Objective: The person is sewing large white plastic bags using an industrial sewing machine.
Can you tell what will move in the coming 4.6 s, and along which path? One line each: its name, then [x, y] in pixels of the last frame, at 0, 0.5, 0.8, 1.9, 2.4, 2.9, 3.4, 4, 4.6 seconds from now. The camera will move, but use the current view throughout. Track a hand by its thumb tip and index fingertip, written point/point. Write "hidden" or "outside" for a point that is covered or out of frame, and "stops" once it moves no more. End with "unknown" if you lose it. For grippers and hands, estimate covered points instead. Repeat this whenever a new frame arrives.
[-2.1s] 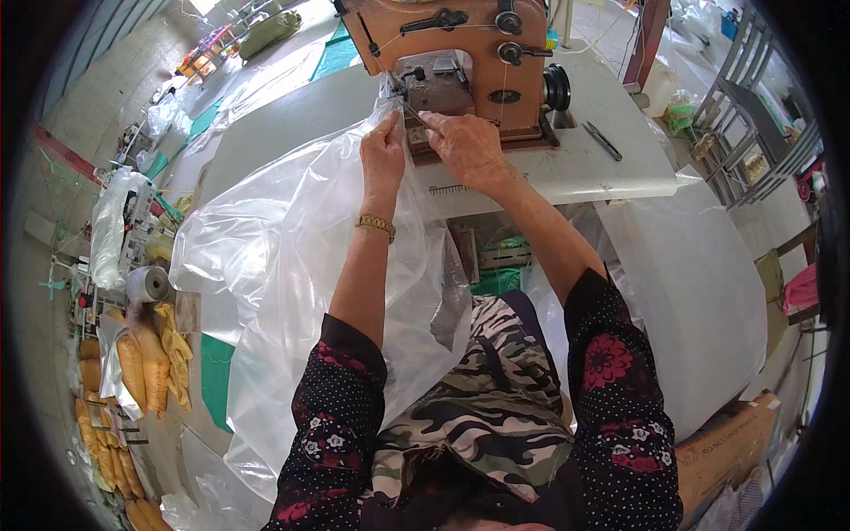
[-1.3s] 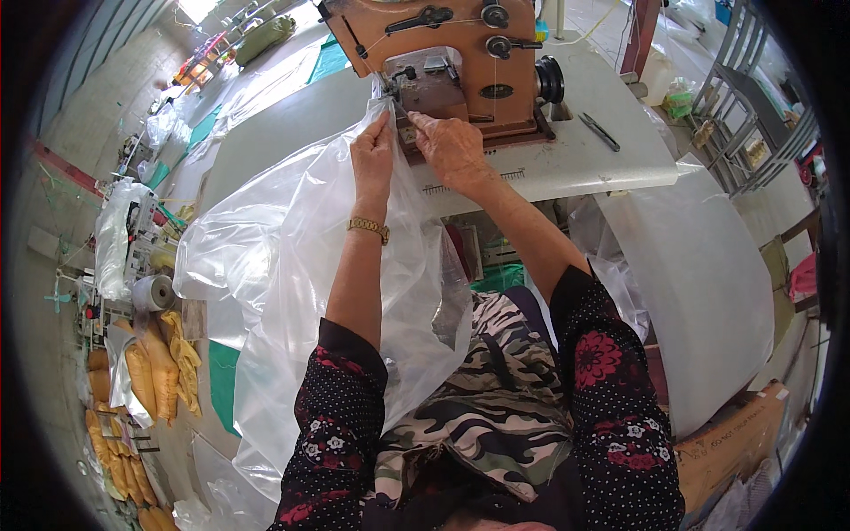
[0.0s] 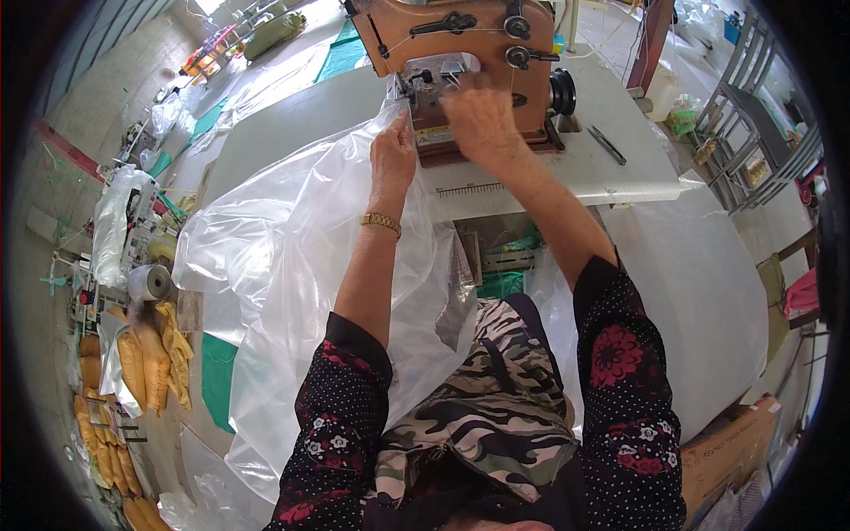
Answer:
left hand: [405, 124]/[404, 109] [407, 126]/[404, 111] [404, 126]/[405, 111] [412, 137]/[411, 119] [416, 138]/[410, 116] [415, 138]/[411, 116] [416, 137]/[413, 115] [416, 133]/[411, 118] [412, 125]/[410, 116]
right hand: [456, 100]/[457, 94] [433, 134]/[414, 96] [427, 132]/[409, 98] [430, 135]/[402, 101] [404, 101]/[383, 74] [360, 31]/[355, 19] [359, 35]/[360, 18] [441, 167]/[436, 148] [438, 169]/[434, 151]

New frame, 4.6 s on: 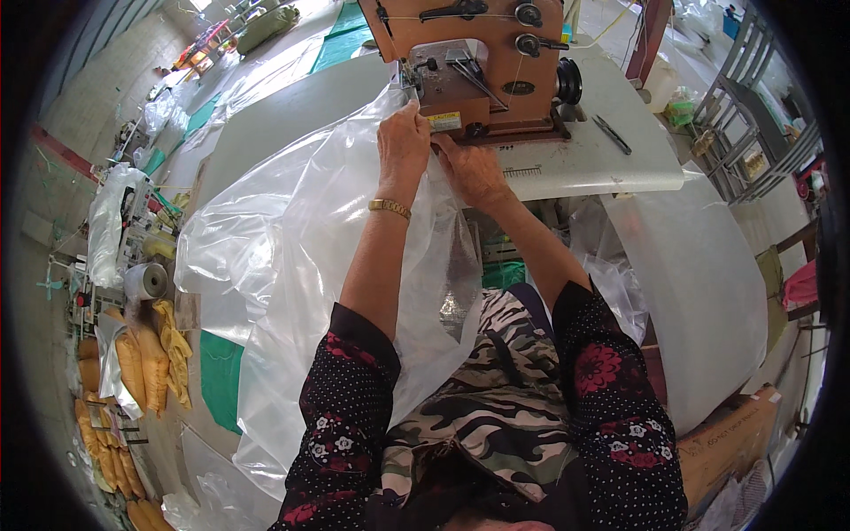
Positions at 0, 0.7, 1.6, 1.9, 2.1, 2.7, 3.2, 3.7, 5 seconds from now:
large translucent white plastic bag: [316, 265] [317, 267] [315, 261] [312, 263] [312, 267] [322, 261] [323, 258] [316, 268] [314, 307]
left hand: [418, 114]/[415, 105] [417, 108]/[415, 108] [420, 115]/[416, 104] [421, 119]/[416, 104] [419, 115]/[415, 102] [423, 111]/[417, 103] [423, 108]/[414, 98] [424, 113]/[409, 102] [278, 355]/[271, 363]
right hand: [443, 158]/[440, 140] [441, 161]/[437, 144] [443, 159]/[440, 147] [444, 162]/[442, 151] [441, 161]/[440, 148] [445, 163]/[437, 139] [444, 164]/[441, 150] [437, 161]/[439, 152] [347, 369]/[330, 368]

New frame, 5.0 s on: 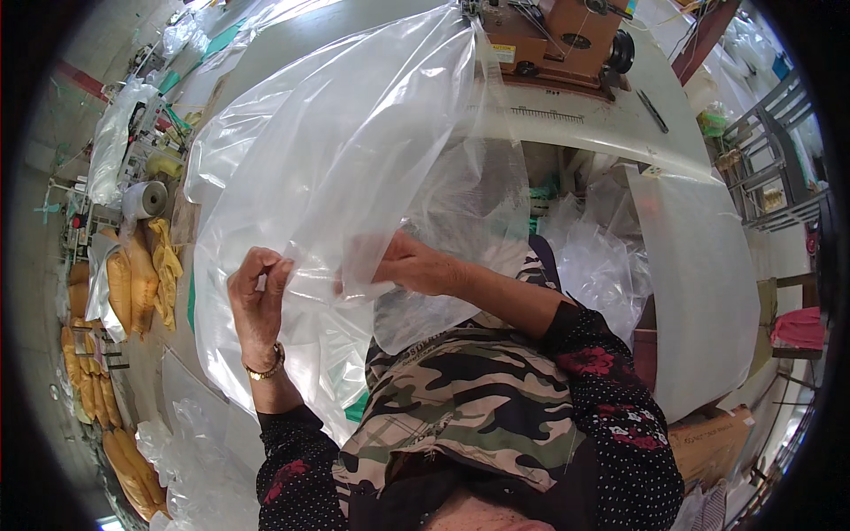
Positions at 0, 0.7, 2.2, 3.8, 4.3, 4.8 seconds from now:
large translucent white plastic bag: [332, 206] [339, 201] [326, 158] [306, 195] [313, 160] [308, 162]
left hand: [282, 255]/[273, 264] [431, 227]/[431, 221] [353, 190]/[360, 179] [409, 210]/[404, 202] [388, 206]/[396, 180] [403, 188]/[407, 161]
right hand: [357, 276]/[337, 275] [454, 253]/[463, 240] [360, 142]/[360, 134] [428, 176]/[433, 153] [408, 188]/[415, 170] [427, 123]/[437, 108]

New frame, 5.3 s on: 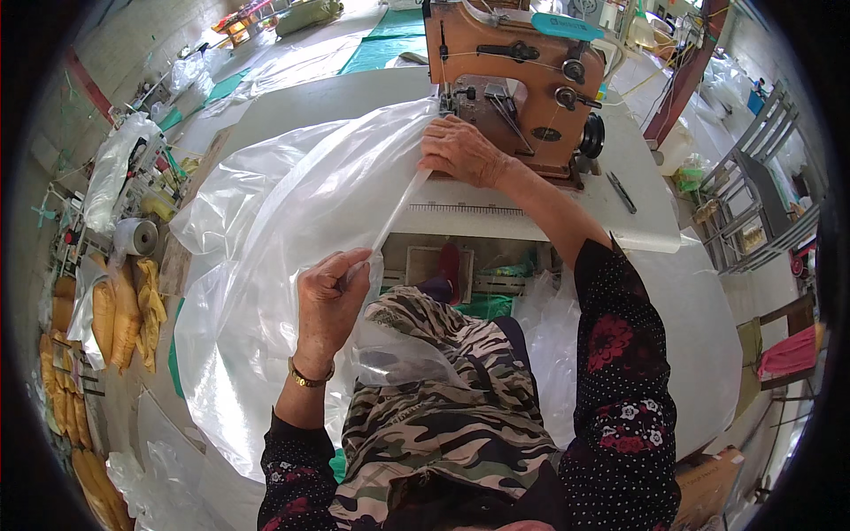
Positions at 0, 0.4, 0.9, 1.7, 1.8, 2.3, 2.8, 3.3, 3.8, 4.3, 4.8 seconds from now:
large translucent white plastic bag: [286, 252] [288, 254] [322, 250] [334, 228] [333, 224] [329, 254] [312, 278] [313, 288] [315, 286] [308, 307] [292, 341]
left hand: [363, 270]/[366, 253] [366, 273]/[370, 258] [424, 300]/[431, 283] [422, 228]/[430, 215] [425, 208]/[431, 198] [427, 258]/[405, 218] [346, 370]/[348, 371] [394, 366]/[390, 354] [386, 349]/[383, 347] [366, 384]/[363, 379] [352, 396]/[360, 389]
right hand: [421, 168]/[432, 156] [425, 155]/[437, 141] [444, 159]/[442, 143] [442, 159]/[436, 139] [442, 159]/[435, 138] [449, 156]/[440, 133] [390, 313]/[392, 312] [377, 388]/[383, 382] [484, 322]/[492, 321] [410, 396]/[419, 395] [378, 399]/[372, 392]

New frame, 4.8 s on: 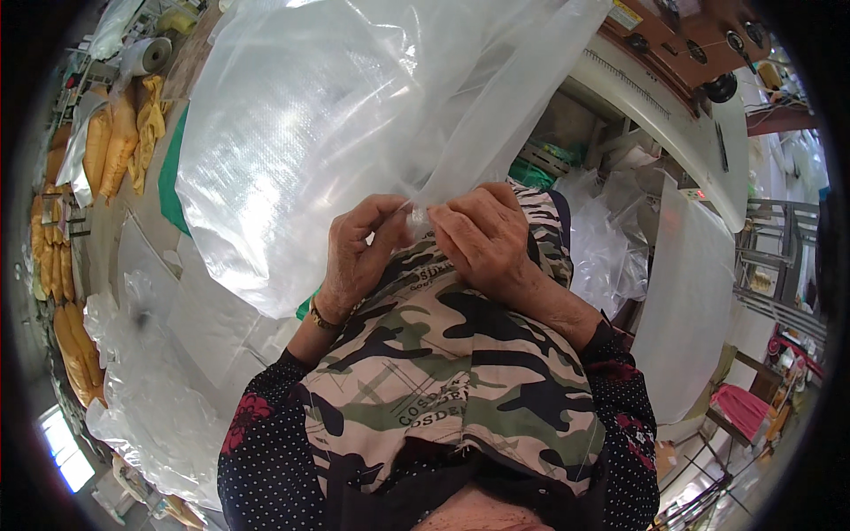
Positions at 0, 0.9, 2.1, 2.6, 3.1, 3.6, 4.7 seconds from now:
large translucent white plastic bag: [339, 119] [339, 134] [345, 132] [340, 148] [337, 157] [338, 146] [393, 35]
left hand: [396, 213]/[408, 207] [420, 183]/[428, 193] [450, 197]/[448, 202] [459, 215]/[457, 222] [458, 214]/[456, 183] [445, 212]/[453, 179] [411, 189]/[435, 168]
right hand: [437, 224]/[438, 212] [427, 221]/[425, 207] [494, 177]/[491, 161] [488, 197]/[474, 193] [472, 202]/[458, 193] [472, 182]/[475, 174] [517, 92]/[538, 73]

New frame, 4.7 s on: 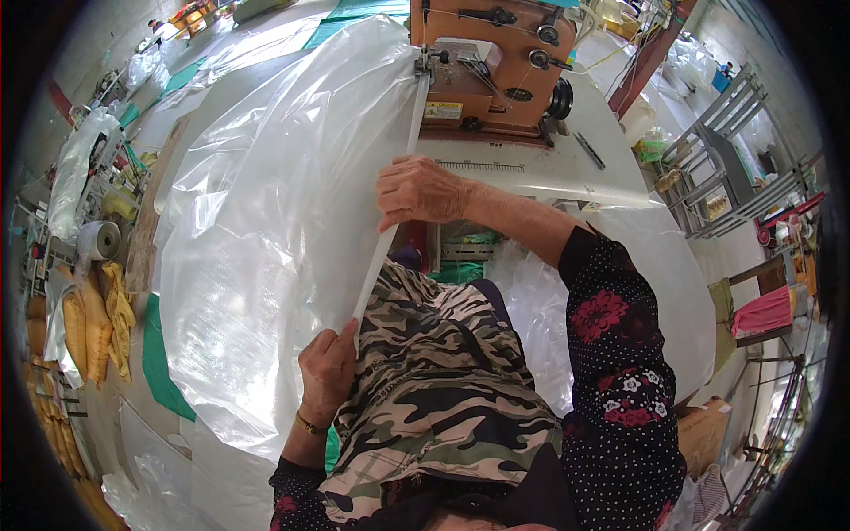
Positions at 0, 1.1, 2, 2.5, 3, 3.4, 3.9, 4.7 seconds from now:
large translucent white plastic bag: [286, 232] [299, 206] [301, 198] [296, 187] [297, 193] [296, 187] [295, 178] [301, 176]
left hand: [345, 341]/[354, 320] [387, 283]/[396, 258] [409, 174]/[414, 161] [417, 123]/[417, 118] [412, 171]/[412, 165] [408, 158]/[411, 151] [406, 143]/[409, 139] [414, 138]/[416, 134]
right hand: [387, 235]/[398, 210] [409, 119]/[402, 134] [418, 187]/[412, 164] [423, 118]/[418, 94] [428, 117]/[418, 98] [426, 109]/[420, 93] stops

